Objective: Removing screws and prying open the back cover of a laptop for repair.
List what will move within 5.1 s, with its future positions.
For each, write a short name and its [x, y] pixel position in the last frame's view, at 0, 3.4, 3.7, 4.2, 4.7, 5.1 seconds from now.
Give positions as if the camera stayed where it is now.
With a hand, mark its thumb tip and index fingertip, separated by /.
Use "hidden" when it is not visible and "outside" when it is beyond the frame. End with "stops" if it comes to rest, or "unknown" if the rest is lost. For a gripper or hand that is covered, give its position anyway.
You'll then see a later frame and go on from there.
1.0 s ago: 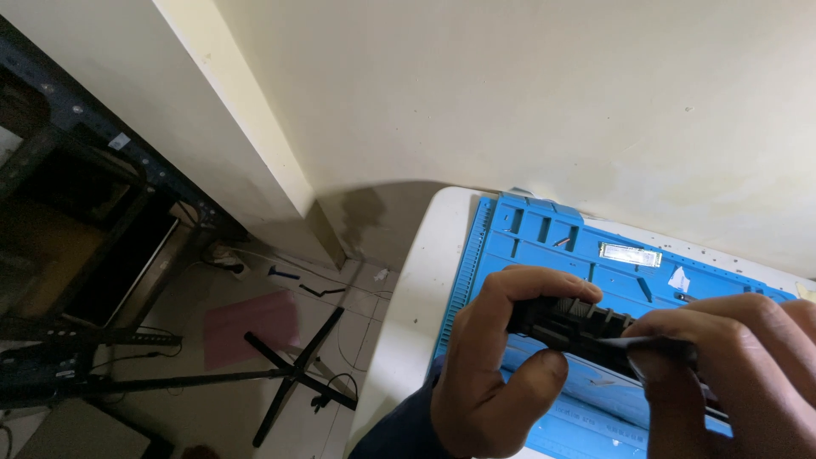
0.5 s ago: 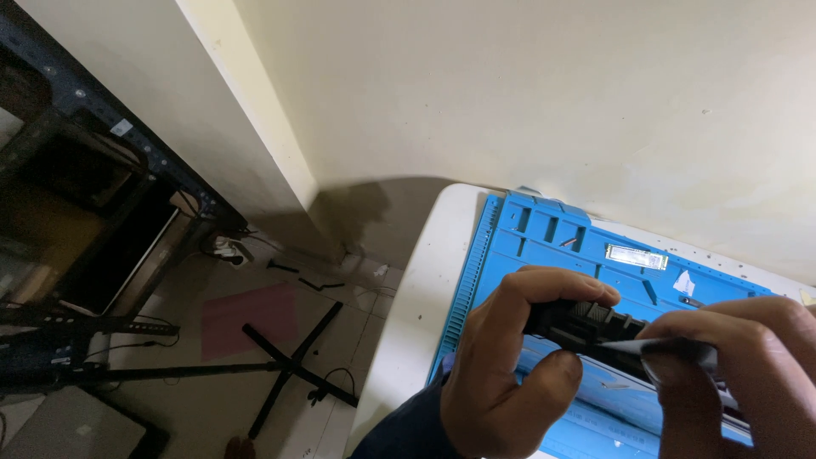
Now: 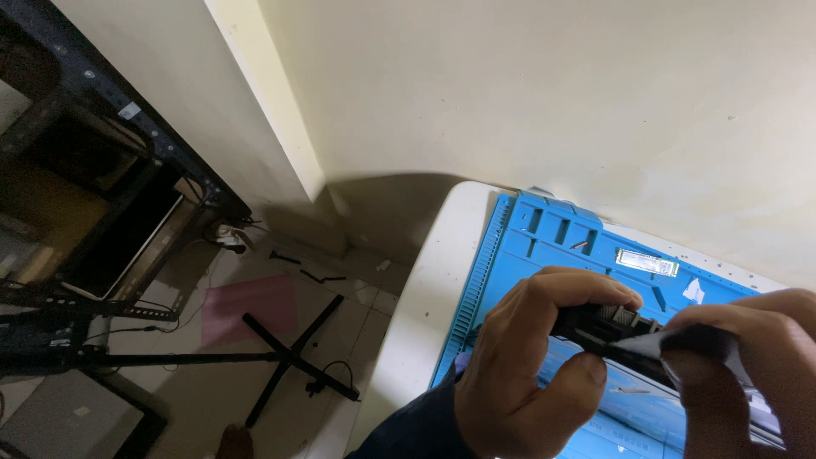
black laptop with stickers: [669, 389] outside [683, 393] [617, 381] [613, 384] [643, 391]
thin metal pry tool: [673, 344] [720, 454] [648, 342] [650, 348] [701, 352] [719, 356]
left hand: [587, 365]/[620, 300] [582, 326]/[645, 309] [575, 346]/[643, 305] [544, 349]/[625, 312] [527, 348]/[610, 318] [573, 363]/[615, 307]
right hand: [683, 348]/[663, 338] [688, 443]/[707, 363] [654, 335]/[651, 321] [663, 346]/[650, 332] [712, 356]/[701, 333] [718, 368]/[707, 337]

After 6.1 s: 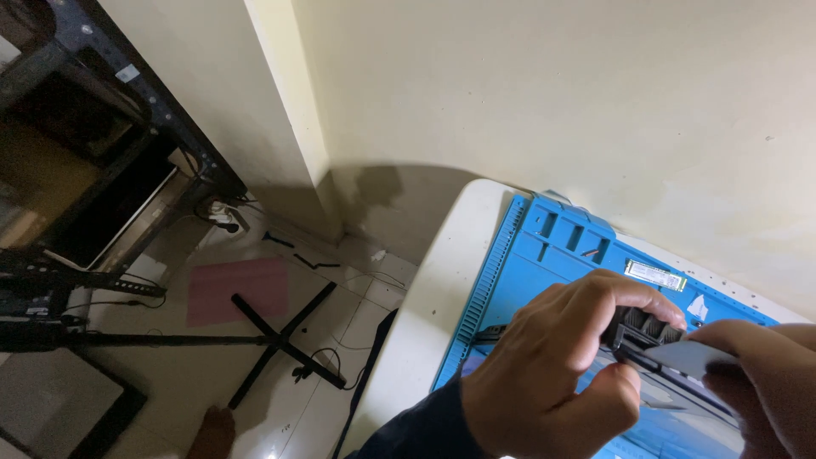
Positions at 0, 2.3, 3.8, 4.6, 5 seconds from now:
black laptop with stickers: [701, 411] [725, 409] [647, 429] [676, 441] [659, 429]
thin metal pry tool: [695, 358] outside [786, 437] outside outside
left hand: [623, 374]/[669, 318] [528, 313]/[553, 279] [557, 348]/[488, 305] [561, 342]/[545, 320] [552, 334]/[533, 302]
right hand: [709, 372]/[687, 353] outside [770, 418]/outside [804, 449]/outside [785, 448]/[772, 432]

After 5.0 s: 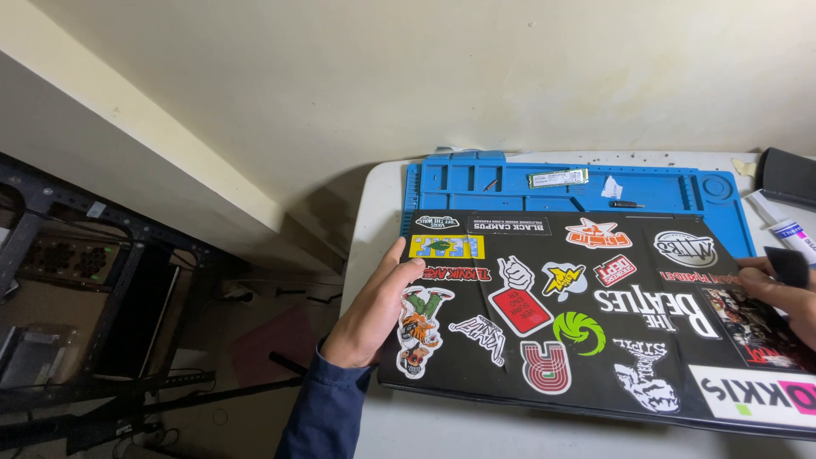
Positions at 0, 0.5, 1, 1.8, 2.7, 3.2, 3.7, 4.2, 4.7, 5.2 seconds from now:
black laptop with stickers: [587, 306] [576, 310] [578, 309] [616, 228] [579, 239] [568, 287] [561, 301] [563, 305] [567, 304] [572, 304]
thin metal pry tool: [788, 266] [791, 281] [797, 285] hidden hidden [798, 229] [734, 254] [708, 277] [701, 280] [748, 275]
left hand: [413, 262]/[418, 244] [395, 276]/[405, 244] [375, 290]/[403, 245] [357, 210]/[419, 200] [366, 217]/[371, 205] [389, 215]/[410, 210] [449, 251]/[425, 265] [436, 288]/[436, 291] [434, 305]/[442, 299] [434, 268]/[413, 301]
right hand: [739, 277]/[730, 268] [736, 289]/[723, 269] [739, 274]/[717, 253] [808, 252]/[783, 203] outside/[806, 192] [754, 215]/[739, 258] [707, 241]/[713, 287] [692, 272]/[723, 301] [709, 294]/[722, 270] [717, 265]/[731, 285]

